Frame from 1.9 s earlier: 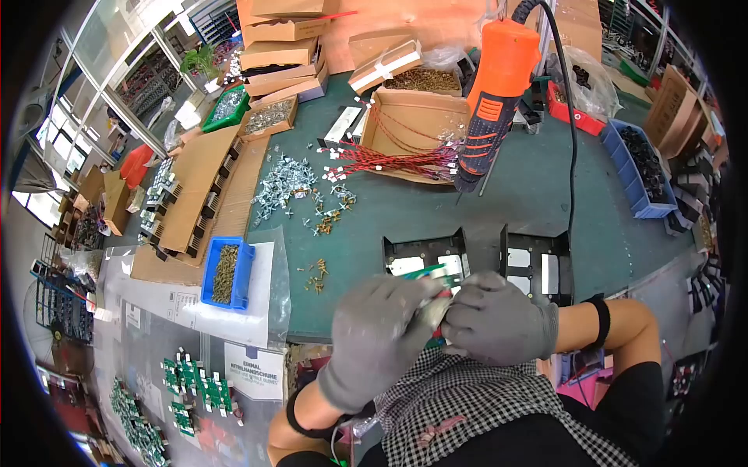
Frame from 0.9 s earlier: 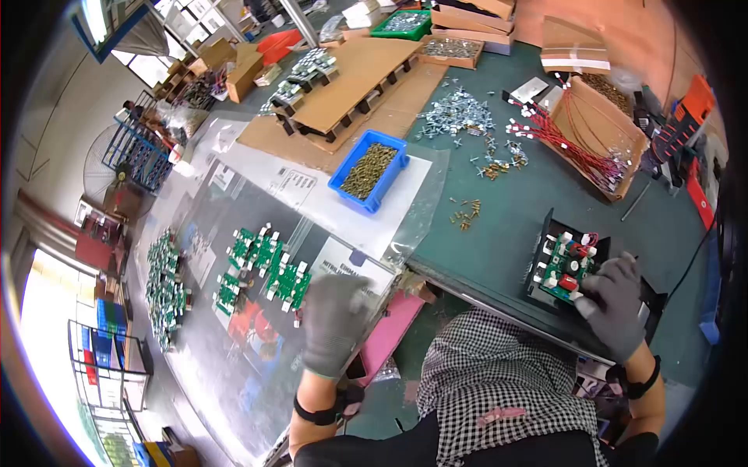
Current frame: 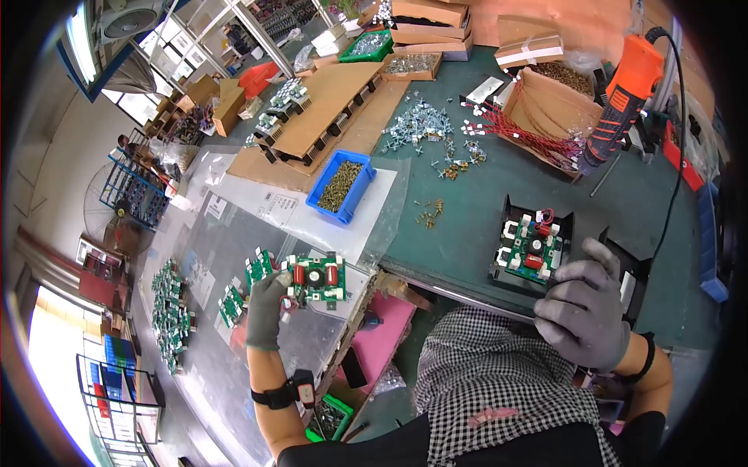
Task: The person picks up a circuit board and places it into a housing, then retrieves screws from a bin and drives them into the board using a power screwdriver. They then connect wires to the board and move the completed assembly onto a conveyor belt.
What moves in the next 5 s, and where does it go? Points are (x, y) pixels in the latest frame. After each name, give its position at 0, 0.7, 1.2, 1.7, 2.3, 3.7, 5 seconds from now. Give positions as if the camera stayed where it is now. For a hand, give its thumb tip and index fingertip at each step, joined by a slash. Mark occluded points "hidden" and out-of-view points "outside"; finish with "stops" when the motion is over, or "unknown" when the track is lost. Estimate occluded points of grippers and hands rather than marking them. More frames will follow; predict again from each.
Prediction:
green circuit board: (316, 278) (585, 315) (623, 292) (614, 280) (614, 273) stops
orange power screwdriver: (623, 99) (623, 99) (623, 99) (623, 99) (646, 99) (689, 204) (693, 161)
left hand: (287, 274)/(299, 274) (582, 317)/(580, 268) (666, 255)/(667, 204) (559, 192)/(532, 154) (435, 197)/(435, 192) (443, 142)/(446, 137) (489, 170)/(492, 157)
right hand: (537, 324)/(541, 309) (605, 355)/(608, 346) (628, 326)/(640, 314) (623, 311)/(634, 296) (632, 98)/(630, 86) (666, 222)/(678, 175) (663, 171)/(675, 125)

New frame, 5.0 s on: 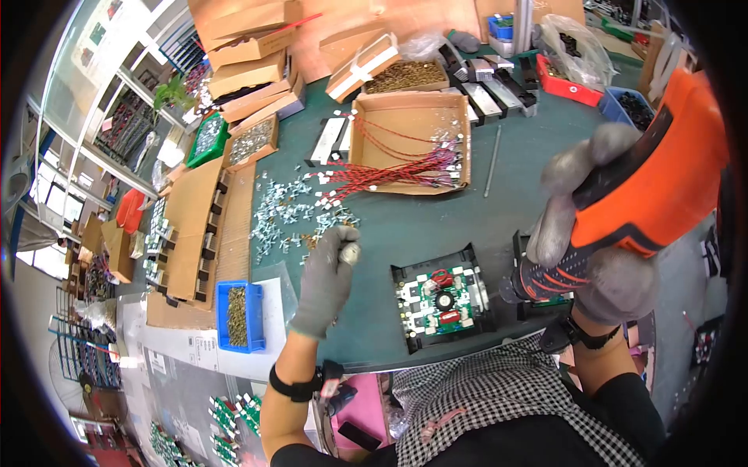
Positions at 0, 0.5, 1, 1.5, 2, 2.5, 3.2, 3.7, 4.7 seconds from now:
orange power screwdriver: (631, 198) (693, 224) (704, 214) (710, 208) (668, 187) (659, 188) (652, 165) (648, 176) (684, 183)
left hand: (357, 252)/(353, 236) (500, 293)/(514, 259) (524, 287)/(541, 252) (550, 284)/(555, 256) (559, 302)/(550, 237) (557, 298)/(552, 238) (489, 276)/(483, 233) (337, 252)/(332, 244) (507, 279)/(505, 252)

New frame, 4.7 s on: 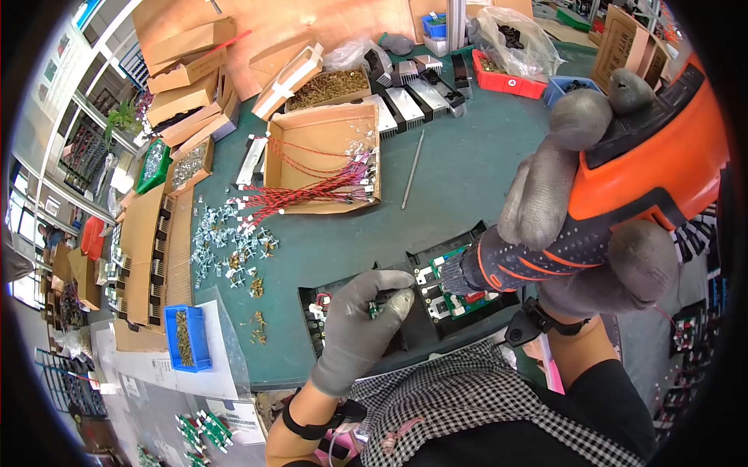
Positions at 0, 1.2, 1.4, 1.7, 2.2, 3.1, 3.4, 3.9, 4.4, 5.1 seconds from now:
orange power screwdriver: (619, 193) (573, 177) (566, 159) (512, 170) (480, 174) (402, 205) (363, 259) (408, 208) (404, 196) (393, 203)
left hand: (407, 302)/(402, 274) (409, 290)/(407, 249) (407, 298)/(400, 255) (326, 288)/(297, 255) (225, 294)/(202, 273) (303, 306)/(293, 299) (336, 330)/(323, 319) (346, 335)/(314, 313) (364, 346)/(326, 296) (321, 335)/(296, 291)
right hand: (630, 264)/(611, 64) (510, 242)/(527, 96) (465, 225)/(494, 115) (435, 223)/(449, 142) (418, 217)/(428, 152) (405, 285)/(388, 68) (392, 365)/(350, 88) (324, 277)/(322, 162) (342, 253)/(342, 177) (354, 252)/(343, 185)

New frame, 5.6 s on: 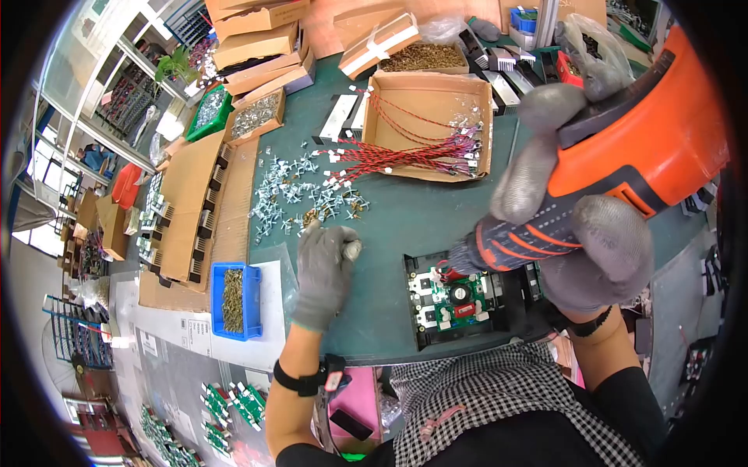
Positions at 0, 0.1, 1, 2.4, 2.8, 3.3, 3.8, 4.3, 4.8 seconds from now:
orange power screwdriver: (608, 169) (595, 170) (474, 157) (711, 269) hidden (692, 220) (677, 214) (686, 229) (697, 247)
left hand: (358, 246)/(350, 240) (386, 263)/(378, 254) (387, 281)/(373, 264) (489, 325)/(487, 287) (525, 317)/(543, 283) (556, 303)/(560, 284) (556, 299)/(555, 288) (339, 293)/(325, 290) (431, 293)/(423, 284)
right hand: (589, 206)/(556, 83) (568, 224)/(536, 91) (403, 232)/(401, 167) (705, 320)/(709, 156) (706, 293)/(718, 179) (661, 234)/(675, 181) (646, 234)/(657, 179) (675, 249)/(677, 162) (687, 289)/(681, 157)

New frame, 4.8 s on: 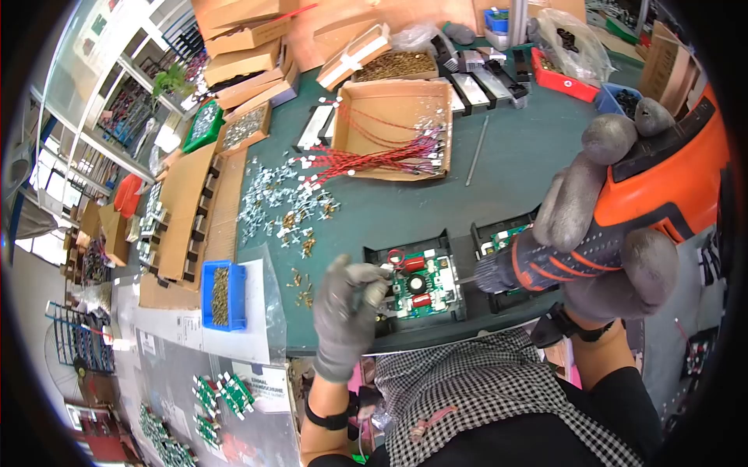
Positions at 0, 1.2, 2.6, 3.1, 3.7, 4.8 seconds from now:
orange power screwdriver: (637, 204) (655, 150) (628, 204) (606, 226) (597, 190) (580, 214)
red twisted wire with white connector: hidden hidden (514, 157) (499, 155) (466, 182) (466, 182)
left hand: (379, 279)/(370, 271) (408, 155)/(405, 145) (498, 246)/(504, 239) (511, 245)/(522, 239) (304, 244)/(300, 237) (341, 264)/(327, 242)
right hand: (625, 255)/(602, 107) (635, 181)/(628, 89) (562, 237)/(578, 181) (528, 257)/(539, 209) (536, 234)/(553, 142) (564, 284)/(571, 95)

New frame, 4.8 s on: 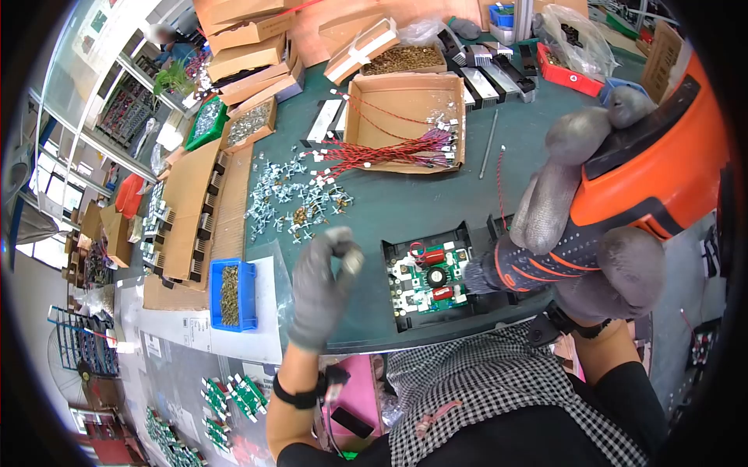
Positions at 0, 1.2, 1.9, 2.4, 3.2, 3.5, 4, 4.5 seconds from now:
orange power screwdriver: (619, 198) (615, 211) (562, 197) (556, 192) (623, 185) (627, 177) (642, 138) (640, 146)
left hand: (361, 258)/(346, 236) (435, 305)/(437, 285) (437, 309)/(437, 290) (353, 286)/(348, 276) (428, 285)/(424, 262) (442, 286)/(426, 266) (414, 121)/(418, 119) (346, 117)/(360, 113)
right hand: (609, 262)/(606, 92) (579, 295)/(586, 115) (487, 246)/(502, 177) (492, 238)/(503, 154) (614, 245)/(597, 81) (602, 242)/(600, 88) (590, 174)/(600, 98) (604, 195)/(592, 98)

